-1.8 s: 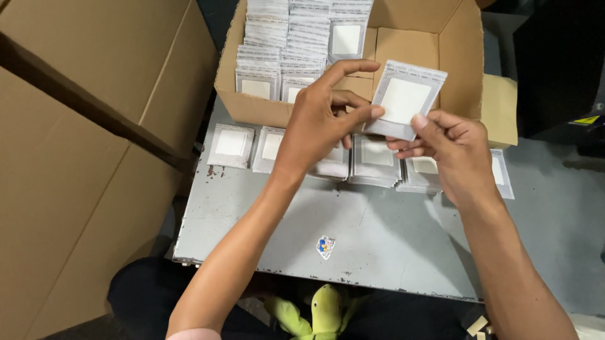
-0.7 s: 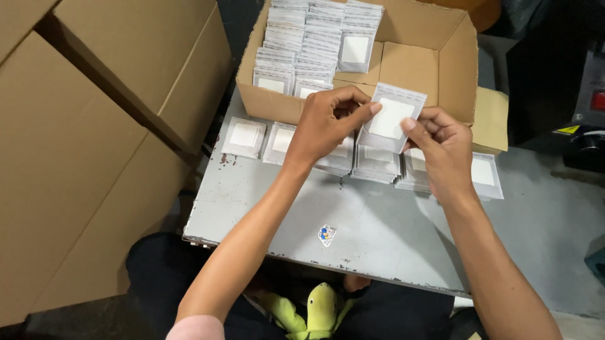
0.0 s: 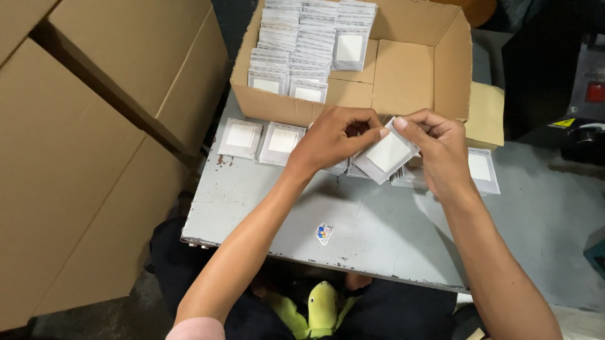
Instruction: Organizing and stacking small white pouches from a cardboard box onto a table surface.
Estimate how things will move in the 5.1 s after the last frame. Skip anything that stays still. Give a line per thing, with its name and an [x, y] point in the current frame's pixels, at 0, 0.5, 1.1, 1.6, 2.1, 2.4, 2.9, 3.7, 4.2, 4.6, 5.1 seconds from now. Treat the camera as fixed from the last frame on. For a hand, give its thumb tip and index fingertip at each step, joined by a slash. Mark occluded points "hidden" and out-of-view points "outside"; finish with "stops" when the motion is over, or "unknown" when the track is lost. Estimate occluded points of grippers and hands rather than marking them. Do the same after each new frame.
small bunch of white pouches: [387, 152] [379, 127] [396, 133] [395, 111] [392, 101] [396, 124] [395, 133] [384, 112] [353, 108] [303, 120] [285, 138]
left hand: [382, 132]/[380, 139] [371, 102]/[374, 113] [388, 129]/[386, 127] [382, 114]/[375, 119] [379, 111]/[366, 112] [389, 136]/[372, 144] [388, 134]/[379, 139] [378, 117]/[367, 70] [331, 118]/[320, 79] [271, 127]/[258, 97] [251, 139]/[247, 118]
right hand: [397, 122]/[396, 124] [400, 135]/[421, 82] [410, 115]/[413, 116] [399, 121]/[407, 104] [408, 116]/[431, 82] [418, 109]/[435, 84] [412, 110]/[433, 92] [401, 117]/[409, 90] [358, 127]/[373, 93] [301, 129]/[313, 118] [289, 140]/[284, 133]

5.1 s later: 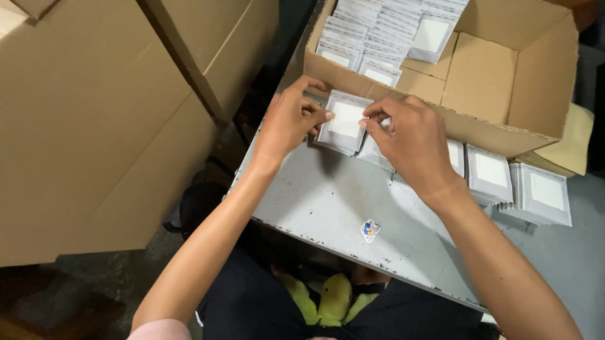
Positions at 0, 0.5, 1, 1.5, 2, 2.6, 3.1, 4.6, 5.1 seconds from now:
small bunch of white pouches: [430, 37] [430, 37] [430, 37] [430, 37] [430, 37] [430, 37] [430, 37] [457, 20] [478, 77]
left hand: [328, 117]/[327, 93] [321, 113]/[325, 103] [319, 116]/[323, 104] [313, 108]/[321, 98] [335, 62]/[338, 42] [433, 5]/outside [429, 20]/outside [437, 11]/outside [520, 46]/[506, 49]
right hand: [370, 126]/[368, 117] [343, 151]/[341, 132] [340, 148]/[338, 132] [341, 150]/[339, 124] [469, 68]/[471, 57] [464, 84]/[466, 83] [492, 73]/[478, 58] [484, 14]/[498, 10] [522, 49]/[524, 47]

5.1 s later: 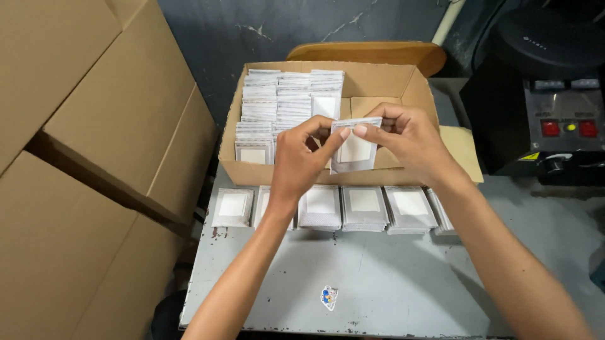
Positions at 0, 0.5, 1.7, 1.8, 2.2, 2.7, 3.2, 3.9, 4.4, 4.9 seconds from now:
small bunch of white pouches: [354, 145] [338, 159] [372, 168] [372, 168] [375, 166] [355, 166] [350, 166] [351, 168] [348, 161] [346, 155]
left hand: [350, 134]/[344, 136] [319, 133]/[321, 150] [352, 161]/[351, 168] [348, 156]/[346, 166] [363, 168]/[354, 167] [348, 156]/[343, 160] [346, 158]/[345, 160] [348, 157]/[343, 159] [347, 158]/[342, 159] [349, 160]/[343, 145]
right hand: [355, 132]/[359, 129] [377, 144]/[342, 126] [378, 144]/[381, 149] [380, 132]/[376, 137] [376, 157]/[377, 155] [368, 157]/[367, 147] [364, 155]/[365, 152] [364, 158]/[359, 141] [361, 141]/[359, 119] [360, 148]/[356, 112]

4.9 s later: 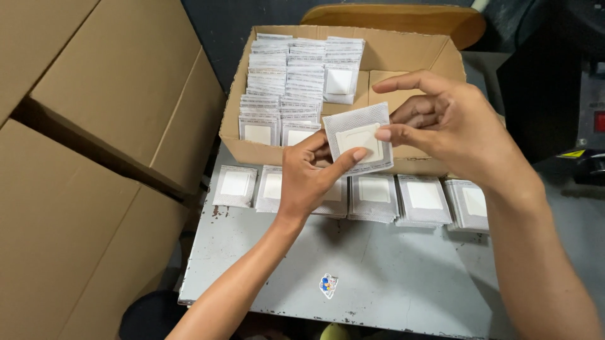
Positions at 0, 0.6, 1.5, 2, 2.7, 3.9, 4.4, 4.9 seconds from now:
small bunch of white pouches: [359, 141] [359, 128] [383, 150] [395, 152] [370, 137] [362, 132] [375, 146] [367, 156]
left hand: [362, 152]/[357, 131] [354, 143]/[353, 131] [370, 154]/[365, 139] [379, 166]/[370, 181] [368, 155]/[364, 170] [329, 136]/[326, 122] [327, 131]/[327, 123] [351, 146]/[347, 122]
right hand: [377, 138]/[377, 93] [366, 143]/[379, 130] [382, 128]/[382, 97] [377, 135]/[375, 109] [378, 139]/[376, 97] [371, 143]/[366, 103] [362, 148]/[369, 138] [365, 165]/[360, 121]

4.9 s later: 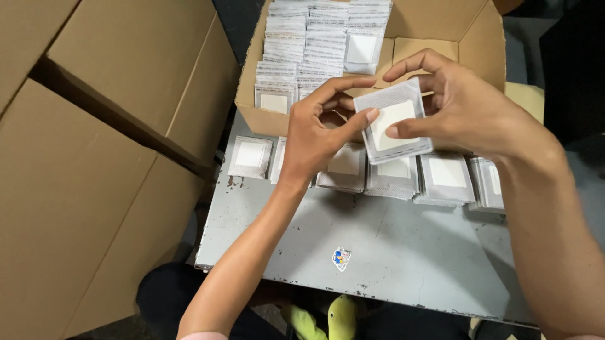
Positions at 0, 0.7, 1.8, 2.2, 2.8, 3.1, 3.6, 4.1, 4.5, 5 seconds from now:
small bunch of white pouches: [393, 122] [395, 111] [295, 145] [291, 159] [290, 159] [290, 159] [296, 159] stops
left hand: [376, 111]/[373, 85] [378, 113]/[372, 81] [273, 159]/[263, 146] [275, 170]/[266, 154] [257, 165]/[256, 157] [259, 163]/[257, 156] [260, 127]/[259, 120] [301, 59]/[303, 53] [306, 67]/[309, 44] [308, 50]/[309, 30]
right hand: [389, 133]/[387, 85] [384, 131]/[383, 94] [303, 152]/[311, 126] [282, 193]/[277, 176] [285, 190]/[282, 177] [287, 194]/[282, 178] [363, 111]/[361, 99] [376, 115]/[381, 106] [380, 112]/[375, 120] [392, 96]/[377, 104]

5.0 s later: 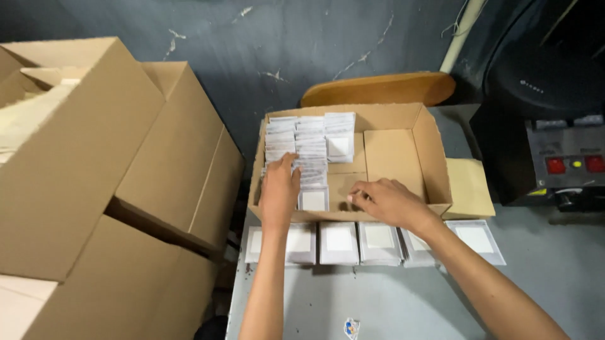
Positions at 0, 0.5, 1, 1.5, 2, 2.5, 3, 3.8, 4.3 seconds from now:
small bunch of white pouches: [338, 147] [338, 147] [340, 150] [340, 151] [345, 144] [370, 166] [360, 184] [356, 181] [354, 186]
left hand: [297, 171]/[296, 156] [295, 167]/[295, 156] [292, 168]/[292, 156] [295, 167]/[291, 158] [295, 163]/[292, 155] [358, 148]/[354, 153] [345, 152]/[343, 159] [339, 135]/[337, 144] [350, 149]/[348, 154]
right hand: [359, 196]/[351, 199] [351, 180]/[344, 178] [340, 145]/[350, 133] [343, 146]/[352, 129] [351, 138]/[354, 127] [373, 140]/[374, 128] [365, 161]/[370, 167] [374, 163]/[347, 151] [356, 161]/[359, 161]

